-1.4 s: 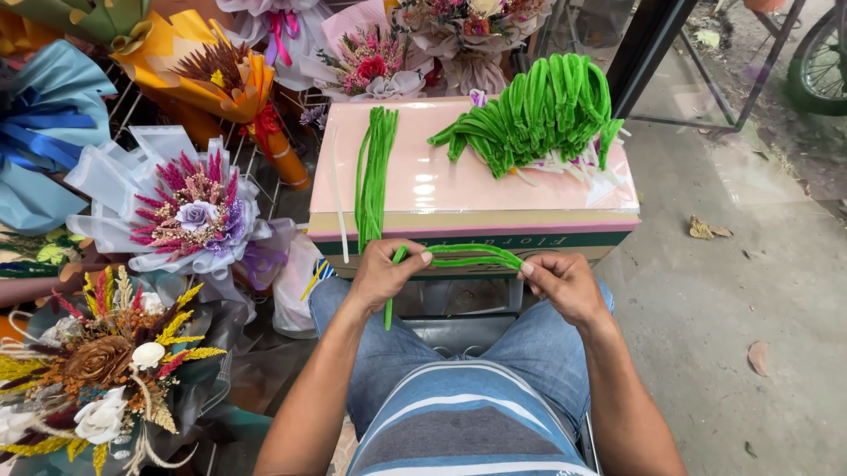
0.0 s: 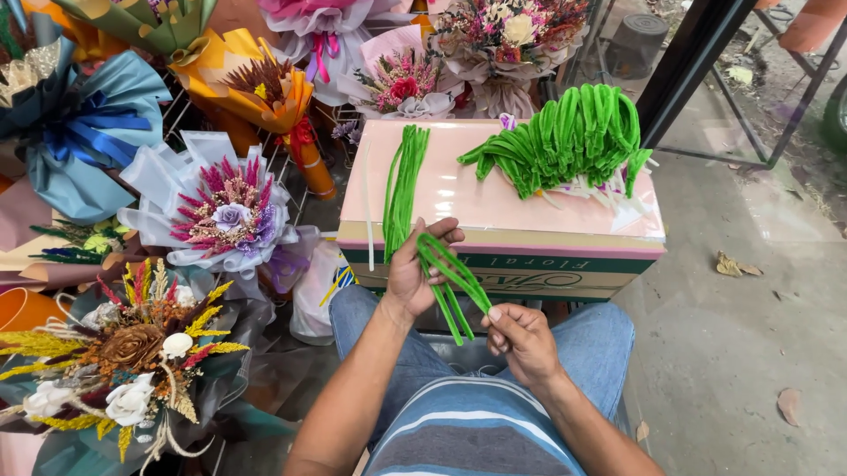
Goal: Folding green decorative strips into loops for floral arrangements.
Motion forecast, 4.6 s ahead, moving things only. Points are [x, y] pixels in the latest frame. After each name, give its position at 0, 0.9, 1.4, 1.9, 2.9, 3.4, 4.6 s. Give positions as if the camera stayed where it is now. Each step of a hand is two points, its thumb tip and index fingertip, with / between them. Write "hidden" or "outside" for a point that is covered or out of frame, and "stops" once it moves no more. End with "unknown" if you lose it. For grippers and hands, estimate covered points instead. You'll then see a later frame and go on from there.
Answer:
green pipe cleaner strips: [450, 275] [459, 281] [449, 274] [452, 268] [479, 297] [470, 309] [477, 273]
left hand: [422, 222]/[454, 219] [431, 225]/[446, 227] [421, 219]/[432, 221] [457, 250]/[463, 250] [470, 266]/[478, 272] [473, 245]/[493, 267] [469, 255]/[473, 253]
right hand: [492, 312]/[483, 322] [489, 313]/[481, 323] [484, 309]/[475, 324] [503, 307]/[502, 281] [477, 293]/[467, 311] [460, 303]/[465, 312] [498, 280]/[495, 284]

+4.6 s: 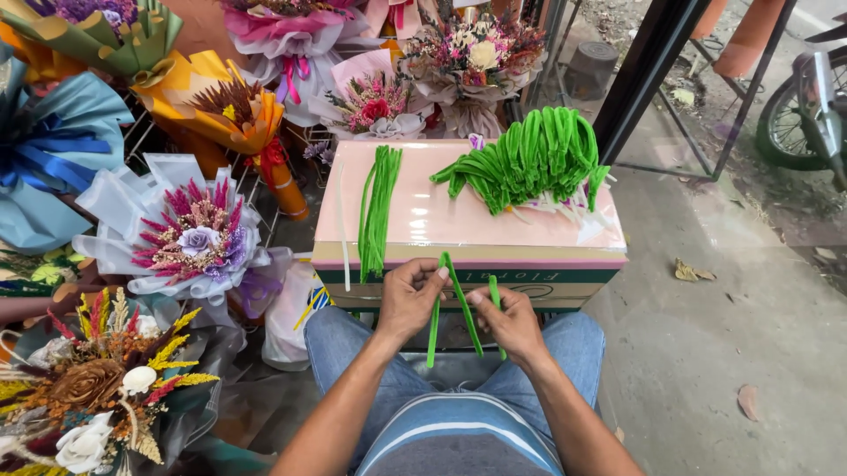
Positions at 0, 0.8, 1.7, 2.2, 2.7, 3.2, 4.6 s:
green pipe cleaner strips: [453, 288] [486, 329] [484, 314] [458, 294] [468, 291] [471, 319] [450, 283]
left hand: [445, 271]/[448, 269] [488, 329]/[485, 319] [465, 297]/[465, 290] [441, 267]/[451, 271] [464, 290]/[469, 285] [458, 314]/[466, 304] [442, 302]/[451, 313]
right hand: [473, 294]/[471, 298] [518, 287]/[489, 269] [504, 297]/[496, 296] [486, 316]/[480, 306] [475, 310]/[463, 304] [487, 308]/[470, 298] [544, 259]/[556, 227]

